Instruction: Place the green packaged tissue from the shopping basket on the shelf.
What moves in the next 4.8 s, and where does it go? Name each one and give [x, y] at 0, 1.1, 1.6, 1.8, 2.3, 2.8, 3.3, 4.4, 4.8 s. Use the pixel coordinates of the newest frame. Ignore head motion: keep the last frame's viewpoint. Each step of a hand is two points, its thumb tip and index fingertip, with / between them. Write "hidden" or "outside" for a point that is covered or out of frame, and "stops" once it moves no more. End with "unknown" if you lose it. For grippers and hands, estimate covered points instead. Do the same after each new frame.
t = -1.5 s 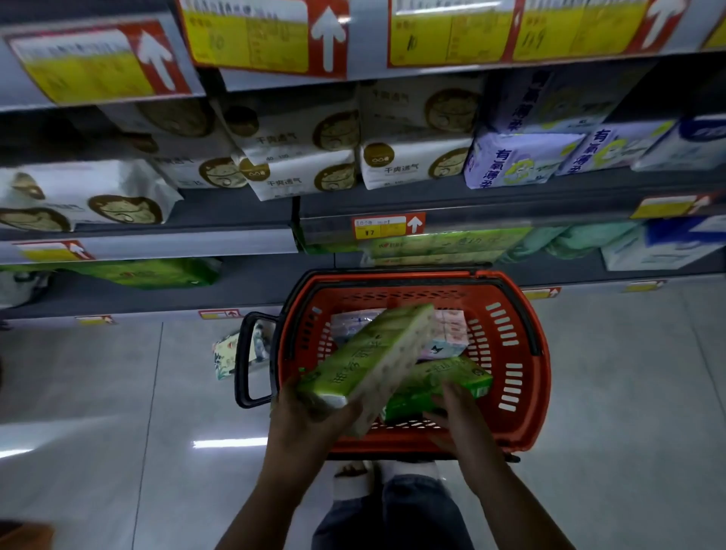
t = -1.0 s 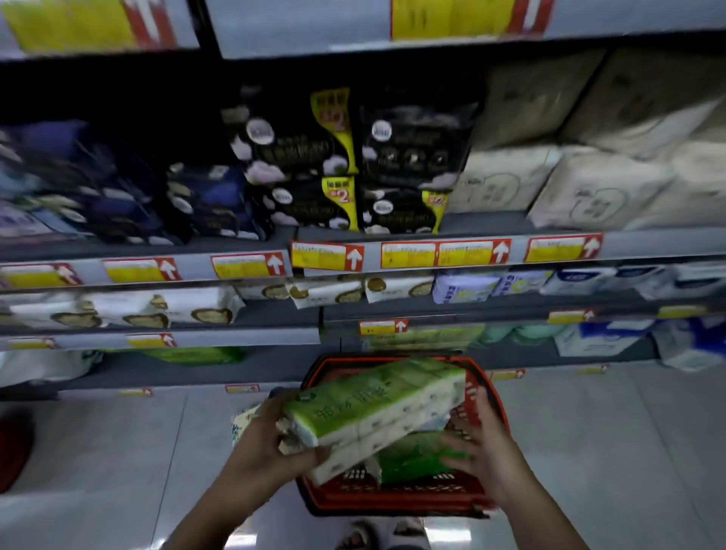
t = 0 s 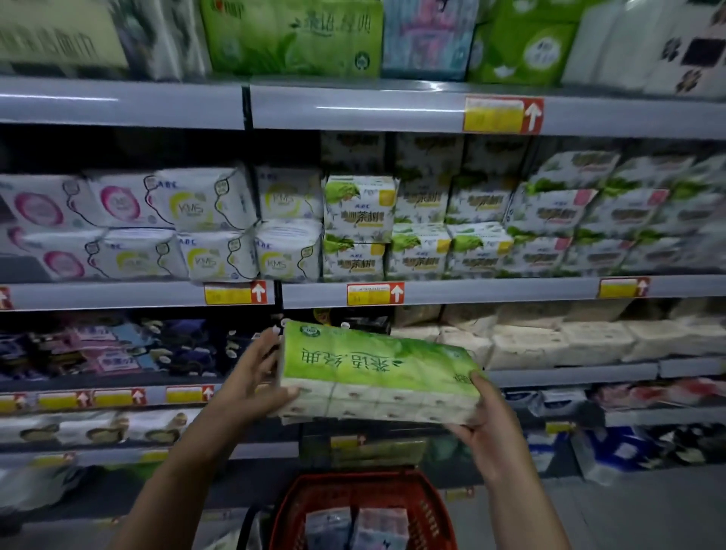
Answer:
green tissue pack: [378, 373] [378, 371] [390, 335] [379, 319] [350, 294] [344, 300] [285, 270] outside outside
left hand: [295, 411]/[284, 325] [413, 290]/[400, 262] [370, 279]/[358, 251] [317, 278]/[321, 258] [263, 299]/[275, 267] [161, 363]/[195, 308] [45, 339]/[113, 281] [196, 10]/outside outside
right hand: [468, 374]/[462, 371] [455, 291]/[467, 255] [494, 295]/[503, 246] [531, 331]/[509, 294] [481, 344]/[486, 299] [472, 310]/[475, 275] [429, 290]/[445, 240] outside outside

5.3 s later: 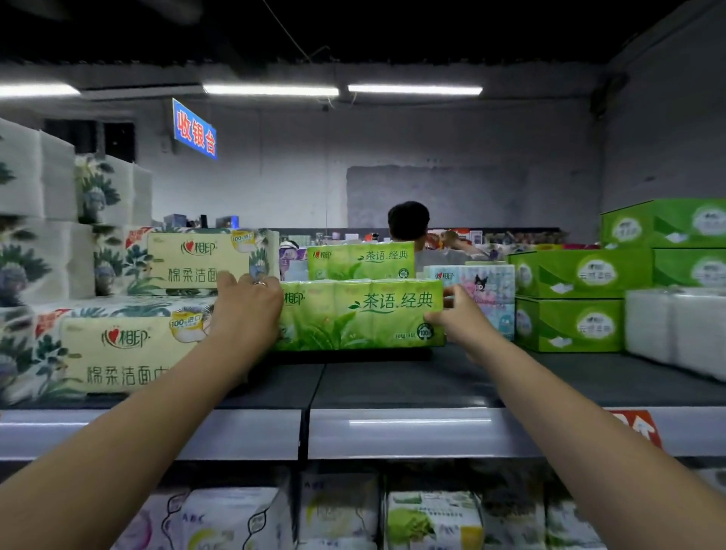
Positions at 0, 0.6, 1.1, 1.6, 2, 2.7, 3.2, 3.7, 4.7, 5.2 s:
left hand: [271, 312]/[264, 276] [281, 326]/[290, 289] [283, 314]/[284, 292] [225, 327]/[196, 272] [192, 425]/[167, 374] outside outside outside outside outside
right hand: [422, 315]/[433, 297] [416, 329]/[435, 301] [444, 293]/[464, 280] [456, 284]/[452, 267] [505, 394]/[502, 384] outside outside outside outside unknown

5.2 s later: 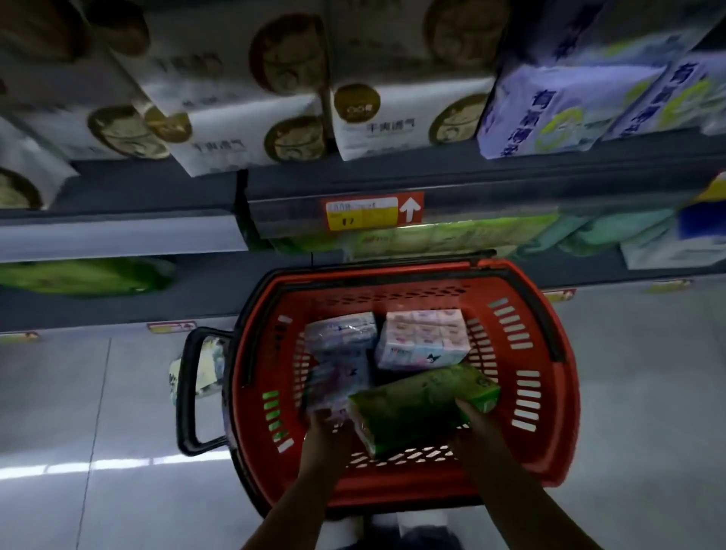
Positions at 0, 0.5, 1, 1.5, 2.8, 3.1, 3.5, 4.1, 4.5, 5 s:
green tissue pack: [427, 415] [422, 408] [421, 402] [440, 384] hidden hidden hidden hidden hidden hidden
left hand: [355, 418]/[340, 412] [370, 403]/[357, 408] [361, 392]/[363, 405] [370, 378]/[365, 377] unknown

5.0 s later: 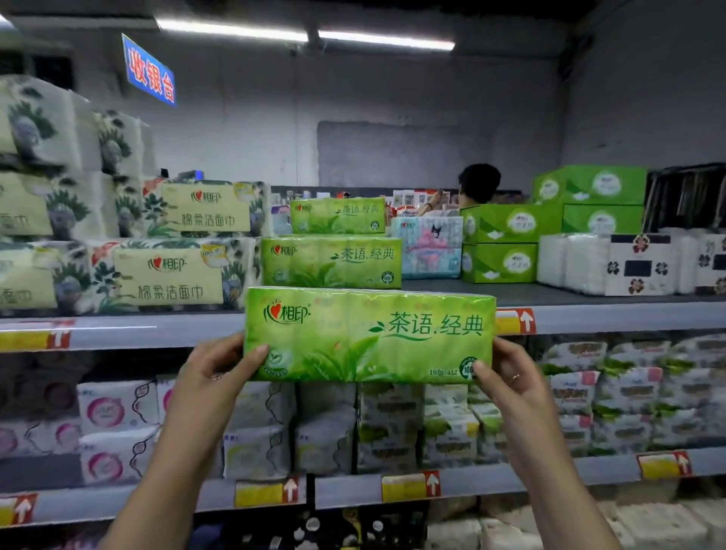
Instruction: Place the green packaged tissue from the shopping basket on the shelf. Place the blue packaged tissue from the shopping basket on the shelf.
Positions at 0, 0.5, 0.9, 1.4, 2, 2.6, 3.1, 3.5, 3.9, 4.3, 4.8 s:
green tissue pack: [370, 336] [366, 251] [348, 259] [338, 266] [331, 265] stops
left hand: [265, 348]/[265, 332] [291, 265]/[272, 260] [287, 269]/[273, 257] [273, 266]/[269, 285] [275, 266]/[276, 283] [289, 263]/[281, 257] [269, 308]/[268, 285] [251, 418]/[248, 400] [257, 497]/[262, 482] [263, 540]/[279, 526] outside/[320, 541]
right hand: [470, 357]/[480, 336] [437, 268]/[445, 247] [407, 274]/[412, 269] [395, 278]/[402, 266] [393, 275]/[400, 261] [422, 247]/[423, 248] [451, 285]/[452, 271] [438, 392]/[437, 384] [446, 483]/[443, 475] [498, 534]/[488, 532] outside

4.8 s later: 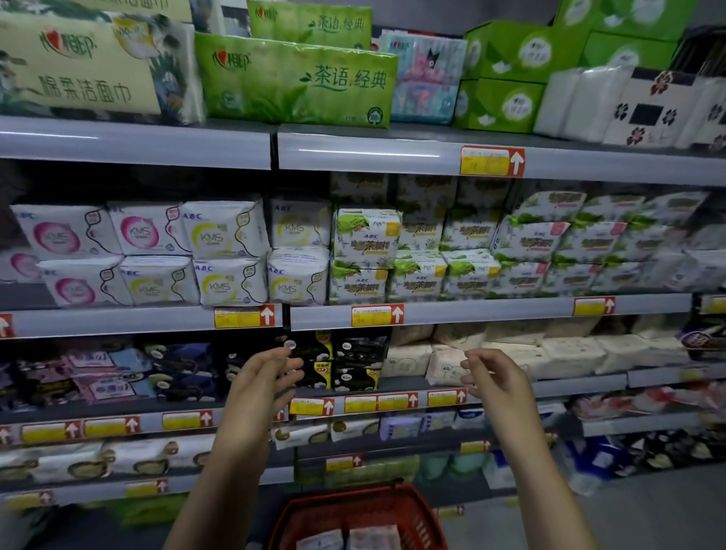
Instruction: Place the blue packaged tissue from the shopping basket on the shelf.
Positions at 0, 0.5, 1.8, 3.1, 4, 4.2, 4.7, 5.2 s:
blue and pink cartoon tissue pack: [373, 540] [373, 540] [373, 540] outside [366, 547] [362, 543] [365, 508] [369, 484]
left hand: [282, 354]/[295, 347] [322, 387]/[324, 390] outside outside outside outside [334, 520]/[332, 520] [329, 501]/[336, 485]
right hand: [469, 358]/[462, 356] [457, 399]/[454, 394] outside outside outside outside [365, 538]/[366, 519] [372, 530]/[370, 501]

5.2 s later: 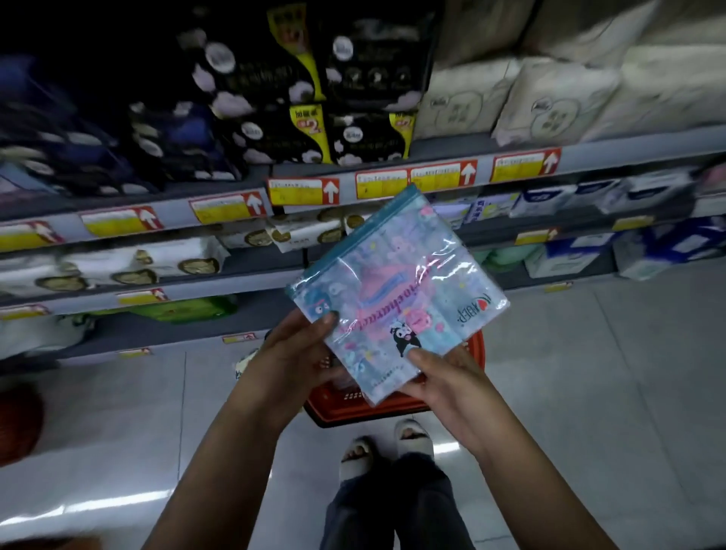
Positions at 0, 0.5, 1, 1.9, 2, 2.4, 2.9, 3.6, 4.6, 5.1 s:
blue and pink cartoon tissue pack: [398, 294] [439, 148] hidden hidden hidden hidden hidden hidden hidden hidden
left hand: [335, 322]/[346, 298] [295, 191]/[307, 161] unknown
right hand: [405, 356]/[400, 316] [472, 321]/[417, 216] unknown

